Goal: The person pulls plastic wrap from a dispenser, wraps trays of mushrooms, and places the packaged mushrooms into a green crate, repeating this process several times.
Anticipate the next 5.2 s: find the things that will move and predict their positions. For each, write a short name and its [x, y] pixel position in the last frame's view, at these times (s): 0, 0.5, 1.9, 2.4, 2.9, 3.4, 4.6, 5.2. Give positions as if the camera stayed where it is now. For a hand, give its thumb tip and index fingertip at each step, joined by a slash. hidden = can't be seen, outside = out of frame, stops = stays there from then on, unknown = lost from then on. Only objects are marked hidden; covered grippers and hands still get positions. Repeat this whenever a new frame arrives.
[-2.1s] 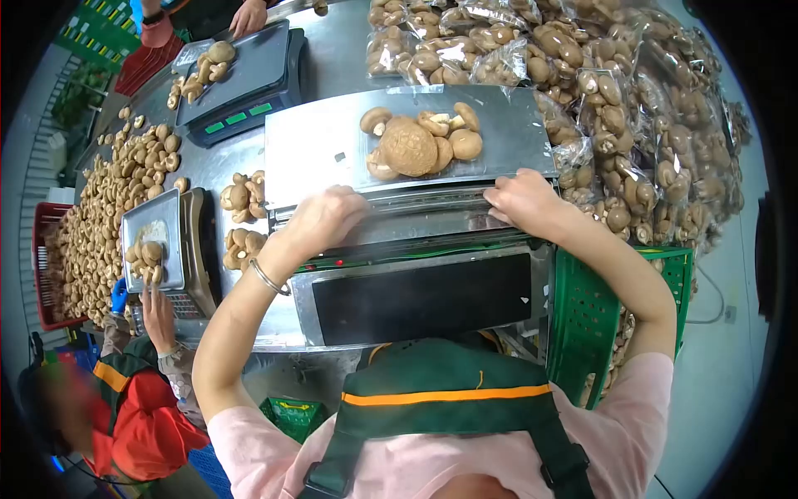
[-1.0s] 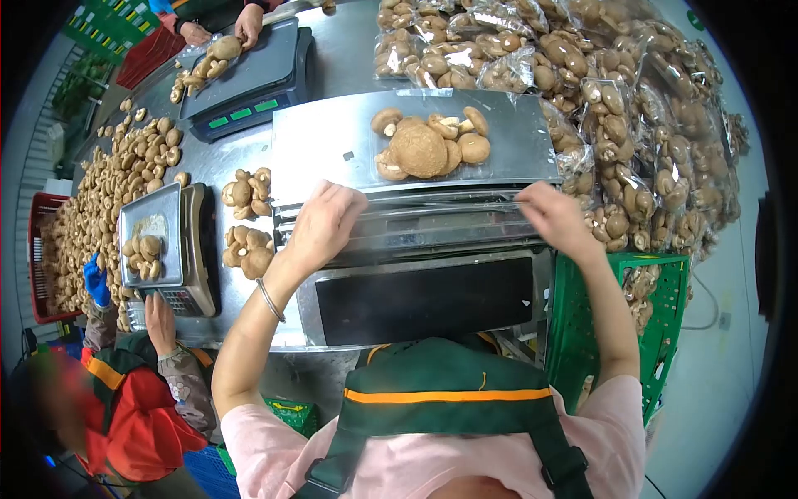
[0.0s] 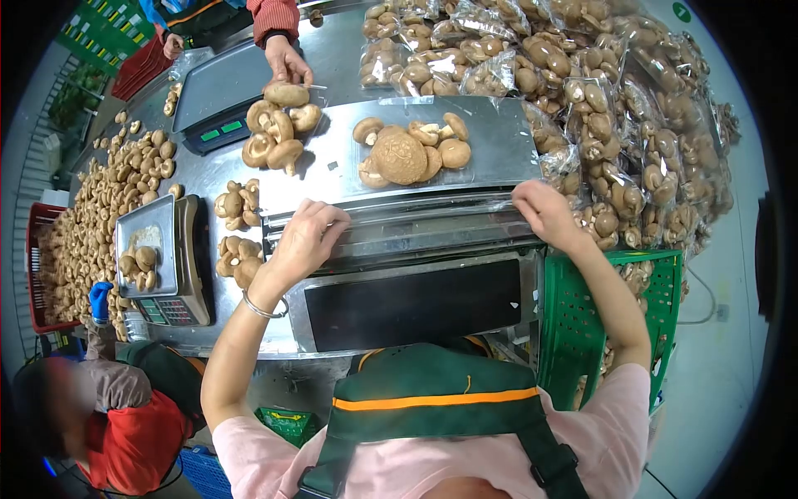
tray of mushrooms: [411, 150] [411, 150] [422, 310] [407, 353] [450, 365] [510, 59] hidden hidden
tray of mushrooms: [282, 127] [282, 127] [282, 127] [282, 127] [282, 127] [293, 123] [419, 148] [419, 148]
clear plastic wrap: [428, 212] [432, 214] hidden hidden hidden hidden [414, 228] [412, 113]
left hand: [341, 224]/[342, 218] [239, 216]/[243, 212] [337, 294]/[349, 308] [293, 337]/[302, 343] [412, 362]/[428, 337] [300, 112]/[259, 75] [339, 231]/[323, 243] [350, 81]/[361, 75]
right hand: [522, 202]/[519, 195] [633, 205]/[629, 205] [484, 281]/[481, 292] [514, 317]/[508, 331] [496, 337]/[476, 333] [573, 51]/[548, 56] [502, 214]/[512, 223] [472, 73]/[458, 77]

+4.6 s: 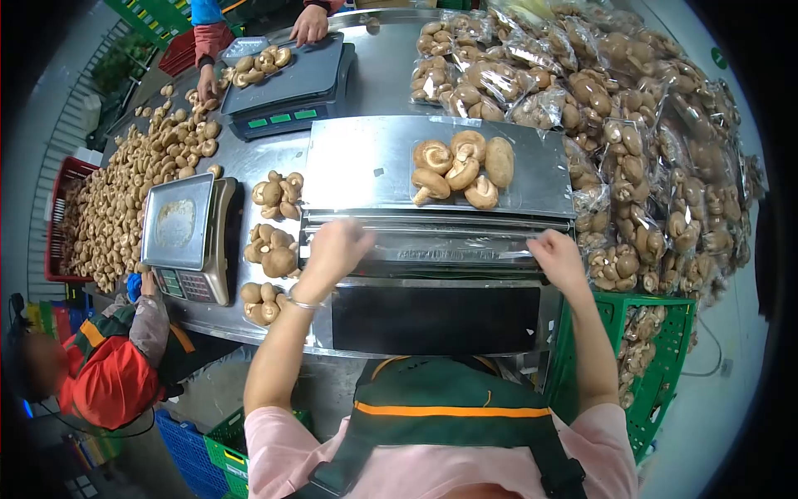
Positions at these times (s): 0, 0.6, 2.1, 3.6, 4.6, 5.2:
tray of mushrooms: [463, 170] [463, 170] [435, 369] hidden hidden hidden
tray of mushrooms: [259, 65] [259, 65] [259, 65] [469, 166] [465, 160] [464, 171]
clear plastic wrap: [449, 243] [462, 134] hidden hidden [477, 211] hidden
left hand: [378, 235]/[360, 244] [408, 94]/[418, 91] [343, 352]/[349, 363] [470, 208]/[496, 148] [291, 183]/[295, 232] [414, 134]/[417, 154]
right hand: [532, 242]/[539, 252] [521, 104]/[507, 106] [528, 357]/[519, 367] [530, 180]/[519, 169] [621, 215]/[615, 214] [506, 145]/[500, 153]

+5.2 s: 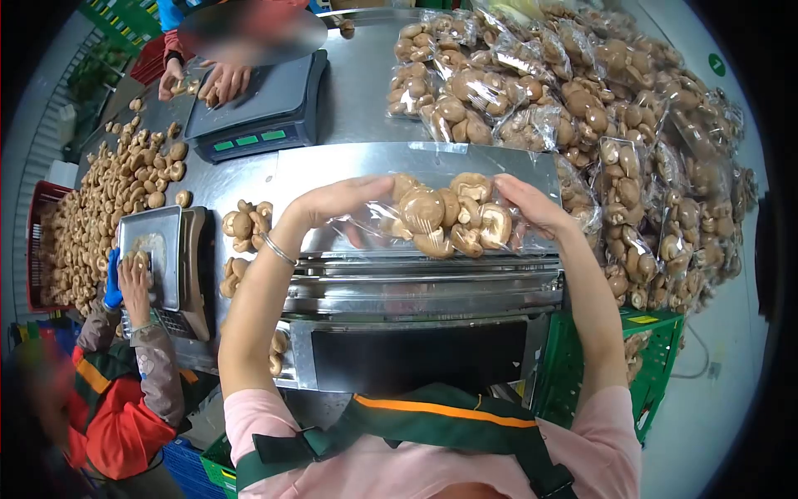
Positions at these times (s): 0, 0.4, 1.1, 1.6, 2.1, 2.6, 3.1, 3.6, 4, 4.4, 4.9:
tray of mushrooms: [449, 215] [454, 366] [430, 407] [465, 406] hidden hidden hidden hidden hidden hidden hidden
tray of mushrooms: hidden [226, 82] [226, 82] [226, 82] [226, 82] [226, 82] [325, 154] [441, 209] [439, 215] [439, 215] [440, 208]
clear plastic wrap: hidden hidden hidden hidden hidden hidden hidden hidden [440, 302] [456, 319] [435, 212]
left hand: [392, 178]/[396, 194] [383, 330]/[401, 341] [340, 391]/[347, 402] [455, 407]/[460, 399] unknown
right hand: [498, 182]/[489, 187] [535, 326]/[514, 323] [511, 384]/[507, 392] [512, 419]/[507, 391] unknown

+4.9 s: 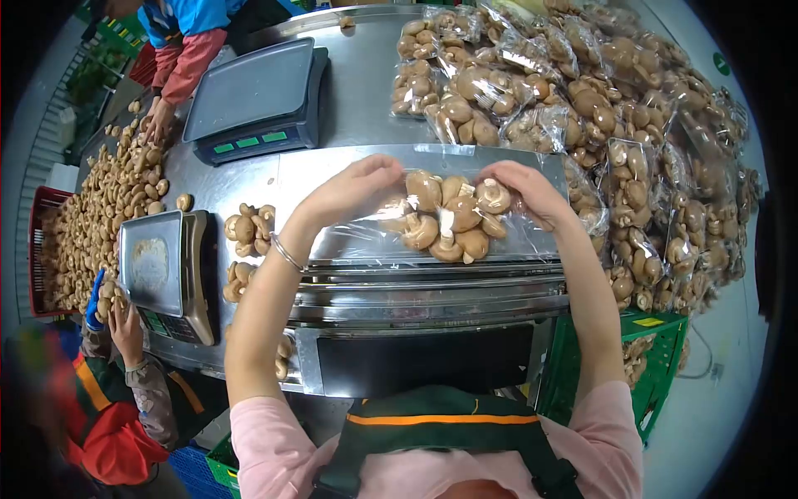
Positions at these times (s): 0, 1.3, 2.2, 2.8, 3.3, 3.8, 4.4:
tray of mushrooms: [449, 216] [429, 411] hidden hidden hidden hidden hidden
tray of mushrooms: hidden hidden hidden [310, 216] [448, 219] stops
clear plastic wrap: [443, 218] hidden hidden hidden [436, 306] [439, 363] [442, 215]
left hand: [394, 164]/[404, 182] [366, 408]/[372, 415] [245, 354]/[245, 345] [334, 270]/[291, 211] [362, 315]/[341, 292] [318, 375]/[315, 393] [395, 157]/[406, 170]
right hand: [497, 168]/[481, 177] [491, 403]/[492, 399] [437, 160]/[402, 140] [333, 243]/[310, 193] [540, 276]/[556, 258] [572, 362]/[577, 377] [492, 165]/[476, 169]

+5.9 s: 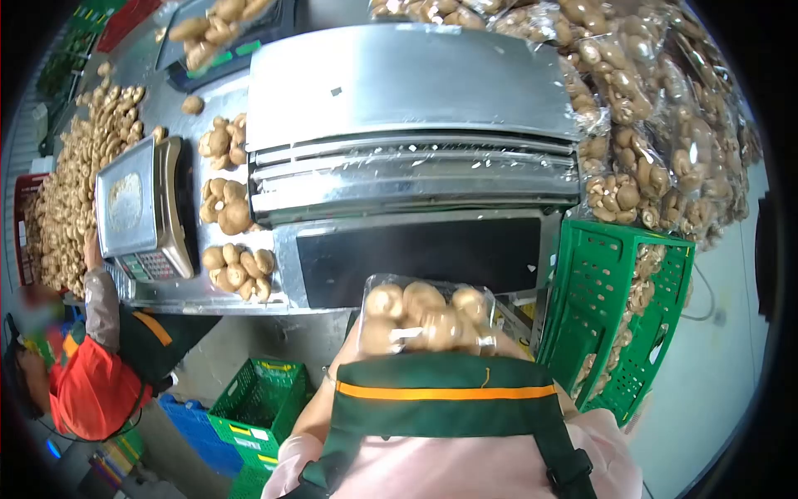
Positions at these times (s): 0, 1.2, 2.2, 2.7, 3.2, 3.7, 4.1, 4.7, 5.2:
tray of mushrooms: hidden [440, 57] [441, 71] [445, 77] [445, 84] [445, 84] [445, 84] [468, 167] [437, 247]
clear plastic wrap: hidden hidden [439, 158] [435, 156] [432, 151] [470, 153] [443, 75] hidden hidden
left hand: [398, 322]/[410, 315] [445, 95]/[465, 38] [371, 113]/[360, 95] [375, 79]/[370, 67] [323, 162]/[330, 140] [219, 142]/[227, 151] [371, 34]/[368, 31] [366, 98]/[374, 126] [346, 236]/[349, 241]
right hand: [475, 316]/[457, 320] [579, 54]/[572, 46] [537, 161]/[541, 158] [538, 159]/[542, 158] [538, 155]/[539, 154] [650, 177]/[638, 168] [514, 59]/[512, 56] [559, 136]/[549, 152] [515, 246]/[508, 249]

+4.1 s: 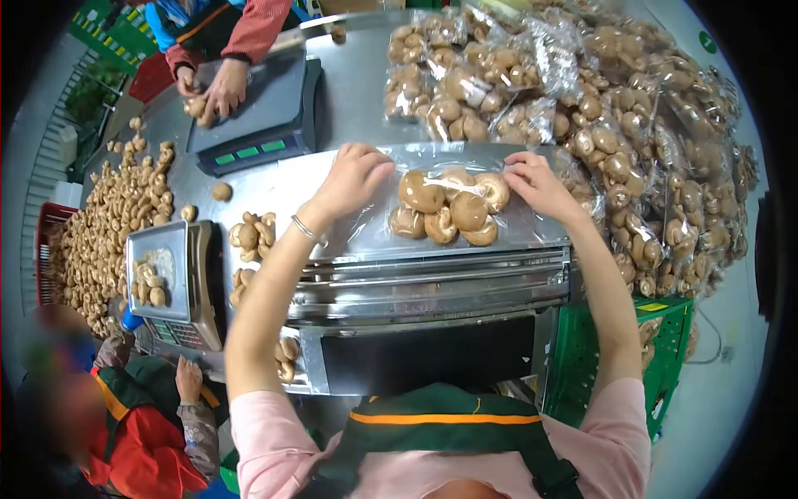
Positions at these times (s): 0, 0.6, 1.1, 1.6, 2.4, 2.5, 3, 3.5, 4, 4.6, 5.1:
tray of mushrooms: [449, 206] [463, 297] [441, 349] [350, 371] [417, 419] [426, 443] [630, 161] hidden hidden hidden hidden
tray of mushrooms: [148, 283] [148, 283] [148, 283] [148, 283] [148, 283] [148, 283] [148, 283] [449, 212] [462, 210] [462, 210] [452, 209]
clear plastic wrap: [446, 202] hidden hidden hidden hidden hidden hidden hidden [443, 294] [463, 179] [453, 213]
left hand: [383, 165]/[381, 158] [379, 258]/[386, 272] [364, 344]/[366, 346] [284, 387]/[290, 389] [353, 263]/[364, 277] [356, 201]/[369, 219] [367, 221]/[360, 186] [443, 196]/[411, 164] [361, 301]/[338, 306] [354, 126]/[389, 121] [396, 171]/[401, 199]
right hand: [510, 178]/[509, 171] [541, 267]/[533, 279] [507, 346]/[502, 348] [457, 377]/[455, 368] [449, 411]/[444, 399] [462, 433]/[444, 409] [676, 203]/[663, 192] [565, 144]/[565, 129] [531, 281]/[546, 286] [573, 138]/[555, 129] [509, 181]/[494, 192]

